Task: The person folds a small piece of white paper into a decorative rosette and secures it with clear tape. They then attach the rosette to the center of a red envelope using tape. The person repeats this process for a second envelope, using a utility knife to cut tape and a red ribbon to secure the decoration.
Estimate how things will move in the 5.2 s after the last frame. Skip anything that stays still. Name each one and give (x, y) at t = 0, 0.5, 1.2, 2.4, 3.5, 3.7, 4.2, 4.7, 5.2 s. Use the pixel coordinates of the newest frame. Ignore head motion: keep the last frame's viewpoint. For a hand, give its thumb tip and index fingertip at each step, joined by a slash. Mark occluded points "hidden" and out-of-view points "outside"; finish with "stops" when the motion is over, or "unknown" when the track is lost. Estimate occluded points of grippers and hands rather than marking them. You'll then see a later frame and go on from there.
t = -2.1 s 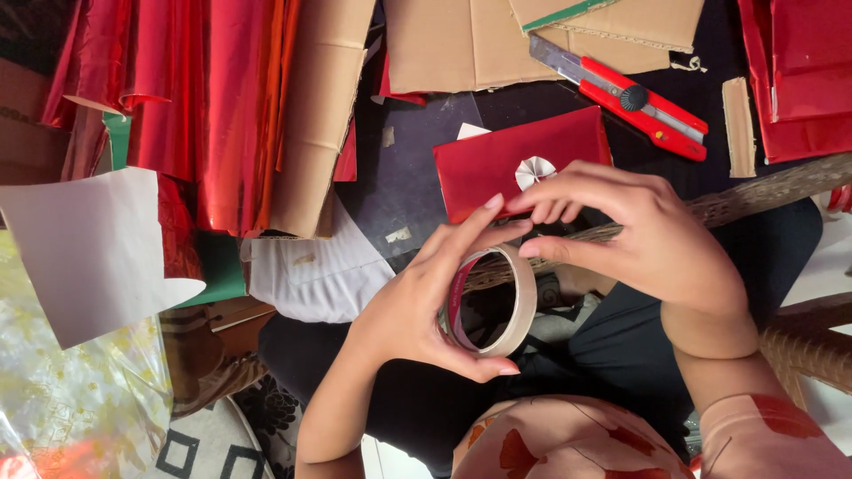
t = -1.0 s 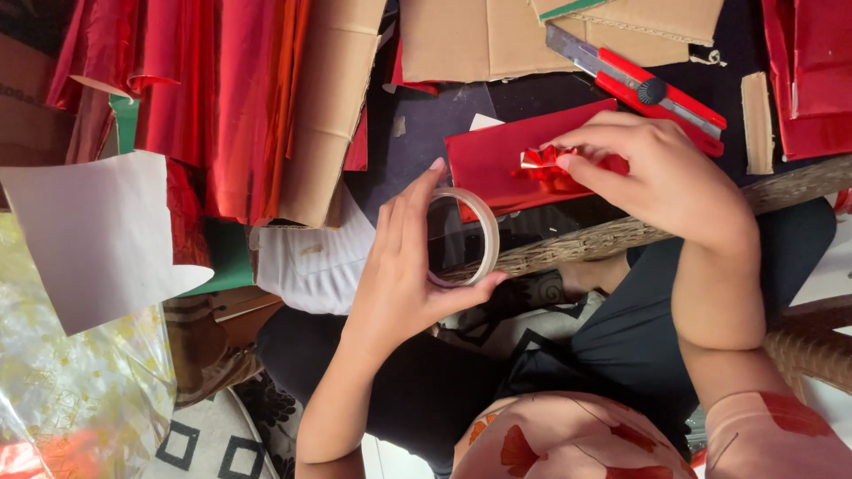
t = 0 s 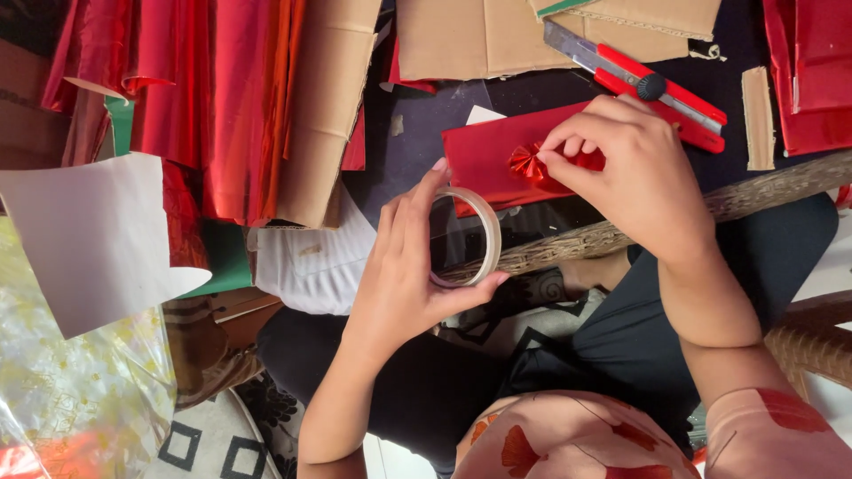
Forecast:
roll of clear tape: (461, 238) (458, 234) (463, 236) (460, 236) (485, 287) (483, 303) (474, 303) (462, 323) (435, 341)
red and white paper rosette: (531, 162) (529, 163) (524, 162) (526, 161) (549, 137) stops
red utility knife: (638, 85) (638, 85) (638, 85) (638, 85) (638, 85) (638, 83) (635, 88) (691, 50) (577, 229)
left hand: (506, 280)/(441, 172) (506, 275)/(438, 170) (507, 276)/(447, 172) (508, 276)/(446, 172) (513, 361)/(491, 212) (500, 383)/(500, 241) (488, 391)/(493, 231) (474, 421)/(469, 228) (414, 445)/(451, 224)
right hand: (548, 154)/(549, 155) (546, 158)/(546, 161) (536, 156)/(538, 153) (548, 182)/(530, 156) (562, 164)/(557, 145) (665, 116)/(667, 83) (651, 124)/(665, 76) (711, 105)/(721, 72) (589, 257)/(575, 235)

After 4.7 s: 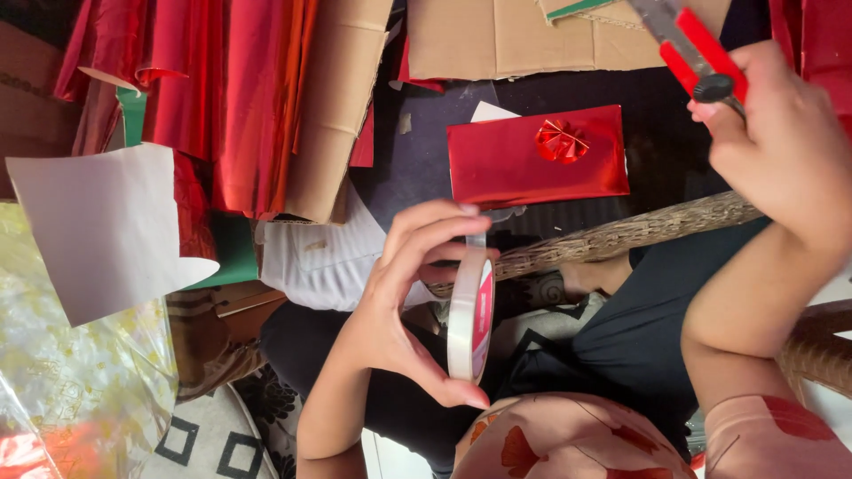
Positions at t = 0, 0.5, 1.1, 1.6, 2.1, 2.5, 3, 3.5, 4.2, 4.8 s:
roll of clear tape: (470, 318) (444, 335) (438, 359) (437, 355) (446, 346) (404, 340) (419, 320) (443, 303) (454, 296) (466, 295)
red utility knife: (698, 56) (584, 228) (508, 257) (507, 251) (507, 252) (516, 239) (532, 238) (548, 238) (542, 234) (557, 232)
left hand: (480, 415)/(479, 225) (421, 436)/(461, 221) (393, 461)/(468, 241) (391, 454)/(472, 239) (409, 435)/(481, 230) (343, 428)/(428, 206) (432, 418)/(432, 213) (470, 381)/(459, 213) (488, 373)/(476, 216) (496, 372)/(485, 215)
right hand: (716, 110)/(726, 78) (596, 256)/(581, 235) (521, 272)/(503, 259) (520, 266)/(482, 240) (517, 267)/(481, 235) (526, 253)/(520, 244) (525, 255)/(527, 249) (545, 257)/(563, 242) (531, 252)/(560, 254) (545, 250)/(558, 241)

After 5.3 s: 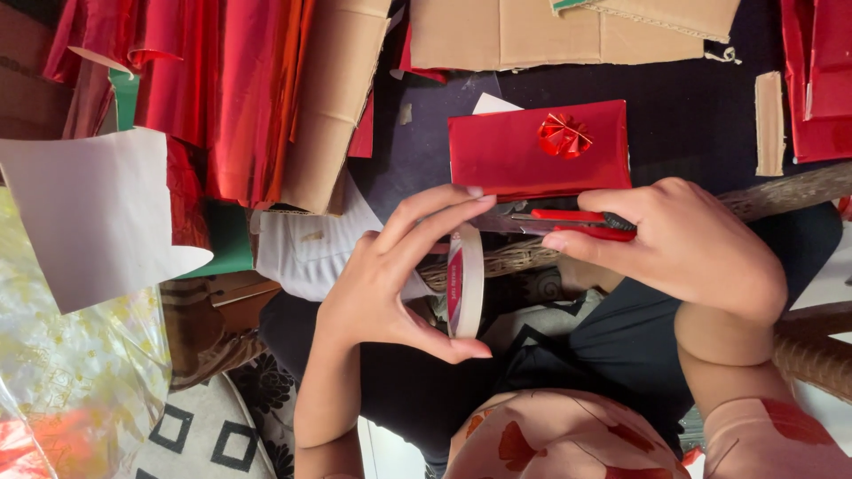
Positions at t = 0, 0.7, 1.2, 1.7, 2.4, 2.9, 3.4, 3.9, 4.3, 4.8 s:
roll of clear tape: (463, 282) (461, 296) (465, 293) (452, 301) (446, 374) (442, 376) (443, 375) (442, 383) (450, 385) (442, 380)
red utility knife: (563, 222) (581, 239) (572, 235) (596, 203) (552, 283) (542, 280) (561, 330) (542, 287) (539, 289) (534, 271)
left hand: (494, 362)/(484, 206) (489, 380)/(484, 213) (494, 375)/(487, 213) (474, 390)/(465, 213) (395, 460)/(505, 264) (383, 461)/(499, 263) (384, 469)/(505, 267) outside/(522, 277) (410, 477)/(516, 295) outside/(499, 284)
right hand: (553, 241)/(567, 234) (580, 258)/(619, 254) (566, 254)/(599, 243) (592, 224)/(610, 226) (557, 311)/(568, 270) (543, 306)/(576, 277) (588, 354)/(577, 288) (557, 311)/(529, 269) (549, 315)/(546, 267) (544, 297)/(545, 249)

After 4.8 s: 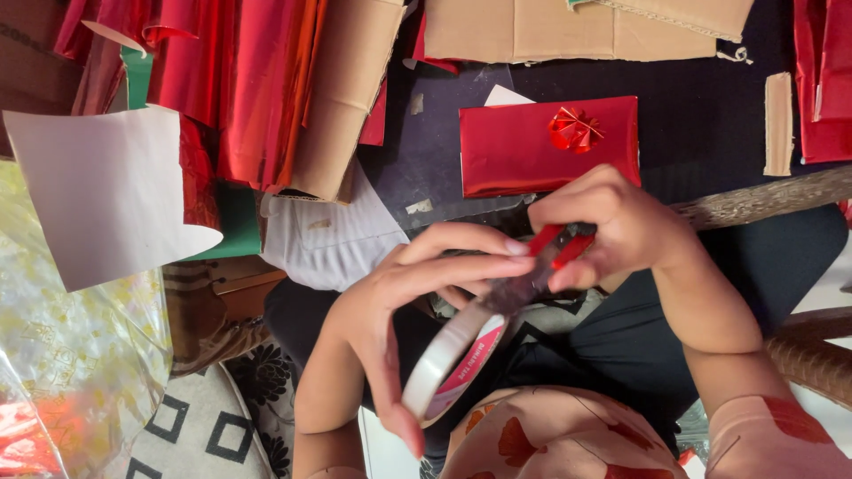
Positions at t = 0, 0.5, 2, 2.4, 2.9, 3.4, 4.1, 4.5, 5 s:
roll of clear tape: (455, 361) (472, 304) (501, 284) (502, 278) (513, 292) (499, 280) (480, 337) (480, 344) (487, 353)
red utility knife: (543, 261) (572, 258) (587, 176) (621, 150) (580, 165) (579, 248) (581, 247) (587, 248) (575, 252)
left hand: (409, 459)/(513, 268) (483, 402)/(505, 215) (530, 357)/(535, 200) (525, 355)/(519, 181) (531, 364)/(541, 208) (511, 363)/(529, 198) (456, 423)/(539, 239) (440, 433)/(538, 249) (453, 436)/(547, 256)
right hand: (553, 286)/(554, 240) (581, 287)/(606, 243) (535, 208)/(549, 200) (547, 195)/(589, 185) (531, 211)/(562, 193) (577, 302)/(601, 249) (582, 302)/(608, 239) (588, 301)/(612, 242) (583, 308)/(583, 242)

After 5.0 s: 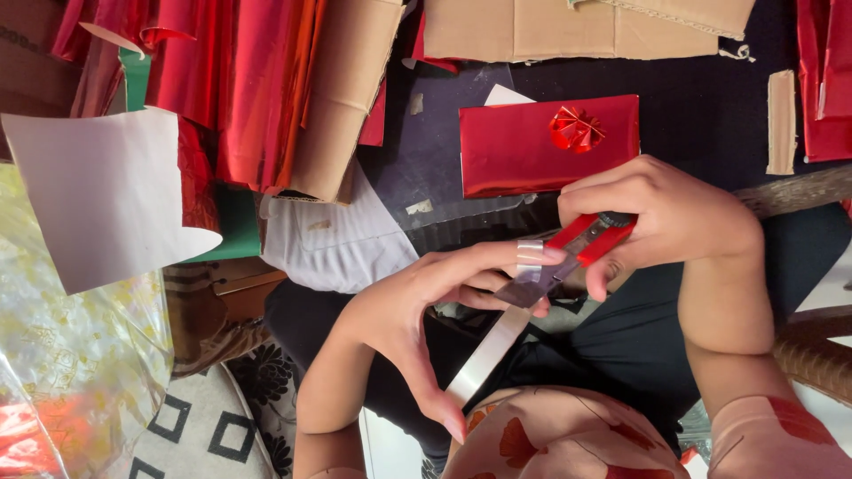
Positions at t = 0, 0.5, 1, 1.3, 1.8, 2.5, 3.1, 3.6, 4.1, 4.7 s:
roll of clear tape: (489, 355) (421, 204) (405, 201) stops
red and white paper rosette: (575, 129) (575, 129) (575, 129) (575, 129) (575, 129) (573, 128) (539, 152) (546, 159) (531, 176) (538, 191)
red utility knife: (576, 253) (719, 70) (683, 60) (702, 77) stops
small piece of clear tape: (530, 257) (424, 138) (486, 170) (536, 208) (554, 231) (612, 55) (531, 95) (543, 93) (599, 162) (576, 198)
left hand: (455, 439)/(549, 258) (462, 247)/(419, 123) (516, 291)/(493, 157) (535, 257)/(544, 192) (543, 266)/(563, 221) (494, 195)/(494, 175) (520, 174)/(519, 146) (528, 186)/(535, 150) (503, 188)/(525, 167) (515, 214)/(534, 170)
right hand: (585, 309)/(584, 242) (687, 107)/(740, 53) (661, 86)/(712, 53) (621, 107)/(619, 91) (574, 232)/(564, 194) (574, 159)/(614, 61) (543, 170)/(542, 98) (551, 164)/(562, 95) (615, 162)/(630, 145) (589, 194)/(611, 183)

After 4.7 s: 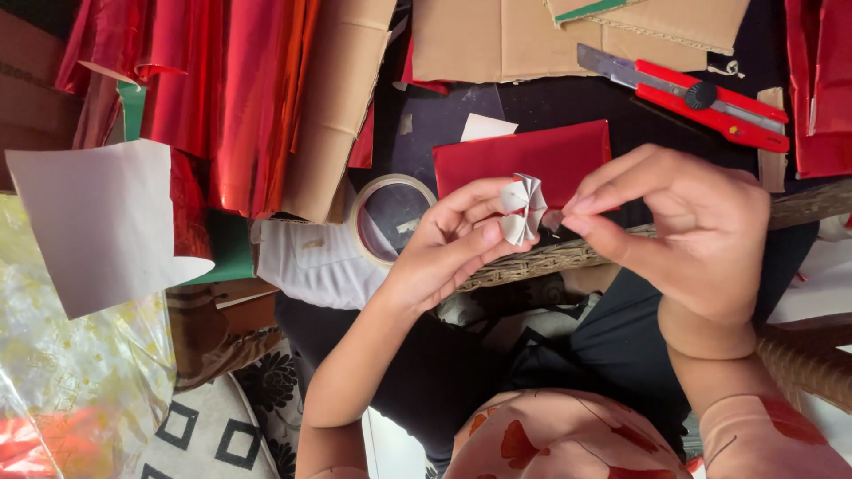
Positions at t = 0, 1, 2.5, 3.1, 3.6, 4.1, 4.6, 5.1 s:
red and white paper rosette: (522, 209) (519, 216) (526, 220) (531, 221) (525, 223) (511, 231) (517, 223) (499, 218)
small piece of clear tape: (554, 220) (541, 235) (540, 224) (542, 228) (536, 229) (524, 229) (530, 213) (510, 205)
left hand: (499, 232)/(519, 187) (503, 247)/(504, 203) (508, 250)/(513, 189) (515, 258)/(512, 195) (511, 256)/(510, 194) (504, 254)/(497, 211) (486, 233)/(503, 214) (483, 221)/(478, 216)
right hand: (567, 215)/(587, 205) (543, 245)/(563, 240) (541, 228)/(566, 211) (551, 229)/(565, 218) (544, 234)/(563, 216) (531, 237)/(548, 220) (532, 224)/(551, 212) (522, 212)/(532, 200)

